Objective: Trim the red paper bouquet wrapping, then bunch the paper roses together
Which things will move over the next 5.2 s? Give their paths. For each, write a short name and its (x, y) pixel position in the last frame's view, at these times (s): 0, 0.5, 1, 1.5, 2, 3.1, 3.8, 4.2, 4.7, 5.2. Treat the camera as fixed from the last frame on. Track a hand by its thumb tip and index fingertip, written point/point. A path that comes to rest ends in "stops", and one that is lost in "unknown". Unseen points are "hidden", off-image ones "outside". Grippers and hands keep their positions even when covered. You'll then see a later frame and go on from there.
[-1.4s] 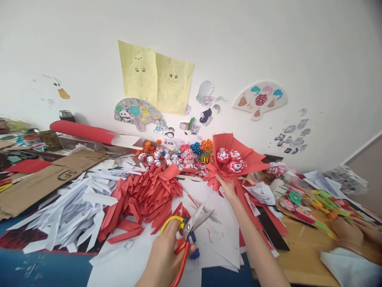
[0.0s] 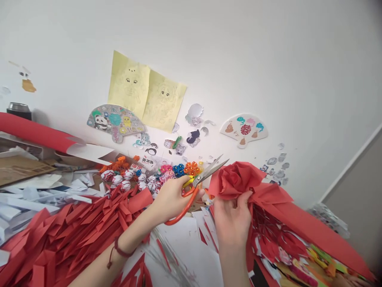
scissors with orange and yellow handles: (197, 182) (199, 193) (200, 195) (200, 200) (203, 201) (208, 203) (190, 179) (186, 174) (184, 176) (187, 175)
paper rose bouquet in red wrapping: (266, 201) (265, 206) (264, 208) (266, 214) (265, 214) (268, 212) (265, 208) (264, 197) (258, 192) (275, 194)
left hand: (199, 191)/(185, 194) (208, 203)/(186, 209) (208, 204)/(184, 212) (205, 210)/(182, 221) (208, 212)/(183, 222) (207, 216)/(189, 227) (196, 188)/(177, 199) (184, 183)/(174, 178) (177, 182)/(172, 178) (182, 182)/(177, 178)
right hand: (249, 186)/(243, 181) (248, 186)/(241, 181) (248, 187)/(240, 177) (247, 190)/(246, 181) (245, 190)/(241, 177) (247, 191)/(243, 179) (248, 187)/(247, 182) (253, 185)/(246, 178) (245, 183)/(236, 176) (247, 183)/(244, 172)

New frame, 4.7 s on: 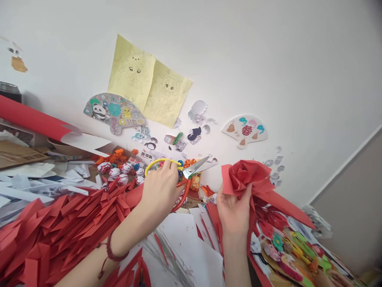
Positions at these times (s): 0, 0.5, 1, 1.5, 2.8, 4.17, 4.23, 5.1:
scissors with orange and yellow handles: (187, 173) (191, 172) (184, 165) (203, 183) (203, 185) (193, 179) (193, 180) (201, 178)
paper rose bouquet in red wrapping: (261, 193) (280, 195) (261, 176) hidden (235, 186) (253, 188) (257, 188) (254, 186)
left hand: (181, 178)/(175, 173) (186, 179)/(180, 174) (182, 172)/(175, 167) (199, 190)/(192, 179) (197, 192)/(189, 184) (190, 183)/(181, 181) (188, 184)/(181, 179) (199, 187)/(190, 184)
right hand: (248, 183)/(240, 176) (253, 183)/(248, 172) (251, 186)/(246, 179) unknown

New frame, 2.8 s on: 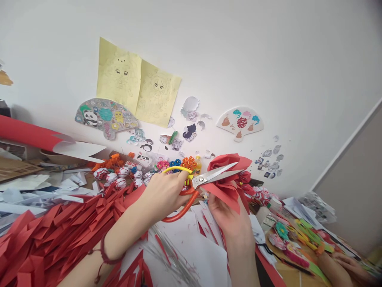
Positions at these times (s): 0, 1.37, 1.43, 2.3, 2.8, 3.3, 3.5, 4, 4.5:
scissors with orange and yellow handles: (198, 181) (188, 176) (188, 177) (195, 174) (186, 165) (182, 159) (181, 160) (185, 160) (196, 171)
paper rose bouquet in red wrapping: (230, 179) (249, 178) (253, 178) (249, 177) (275, 173) (260, 166) (255, 164) (256, 161) (249, 170)
left hand: (191, 188)/(184, 181) (184, 180)/(176, 179) (183, 181)/(176, 177) (193, 183)/(184, 181) (190, 174)/(176, 177) (183, 171)/(173, 174) (183, 170)/(172, 175) (186, 173)/(176, 176) (193, 182)/(186, 181)
right hand: (230, 182)/(226, 174) (238, 173)/(235, 171) (242, 173)/(240, 170) (241, 171)/(232, 166) (247, 169)/(239, 163) unknown

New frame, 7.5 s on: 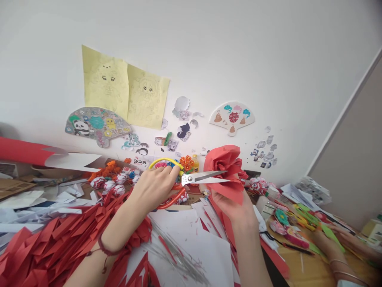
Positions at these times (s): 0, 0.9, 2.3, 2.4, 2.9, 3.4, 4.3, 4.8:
scissors with orange and yellow handles: (186, 179) (188, 180) (175, 165) (171, 162) (178, 168) (192, 175) (193, 179) (194, 183)
paper rose bouquet in red wrapping: (227, 170) (231, 171) (262, 165) (269, 164) (269, 170) (258, 186) (248, 183) (250, 184)
left hand: (177, 184)/(173, 177) (178, 182)/(173, 178) (174, 171)/(165, 165) (171, 168)/(161, 163) (184, 171)/(173, 182) (196, 184)/(182, 191) (199, 187)/(180, 193) (199, 190)/(182, 199)
right hand: (229, 172)/(229, 170) (228, 174)/(232, 171) (245, 164)/(239, 162) (246, 164)/(241, 160) (246, 163)/(240, 156) (242, 170)/(233, 158) (234, 170)/(220, 158) (235, 172)/(222, 158)

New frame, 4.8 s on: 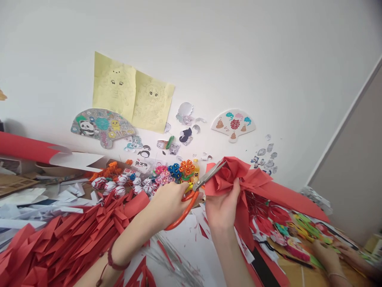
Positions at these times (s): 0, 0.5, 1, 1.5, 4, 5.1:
scissors with orange and yellow handles: (196, 187) (195, 188) (193, 188) (194, 189) (196, 184) (192, 173)
paper rose bouquet in red wrapping: (252, 190) (254, 193) (254, 194) (252, 194) (248, 185) (245, 182)
left hand: (202, 194)/(184, 202) (201, 194)/(182, 205) (201, 196)/(178, 204) (202, 196)/(179, 206) (193, 191)/(180, 198) (193, 188)/(181, 187)
right hand: (237, 177)/(225, 164) (238, 178)/(230, 164) (237, 178)/(232, 165) (237, 178)/(229, 164) (238, 179)/(232, 169) (238, 176)/(229, 171)

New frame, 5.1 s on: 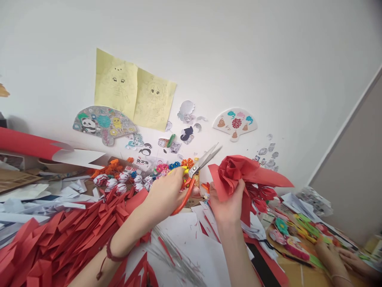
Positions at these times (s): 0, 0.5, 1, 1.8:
scissors with orange and yellow handles: (193, 171) (197, 179) stops
paper rose bouquet in red wrapping: (246, 180) (240, 176) (241, 176) (238, 175)

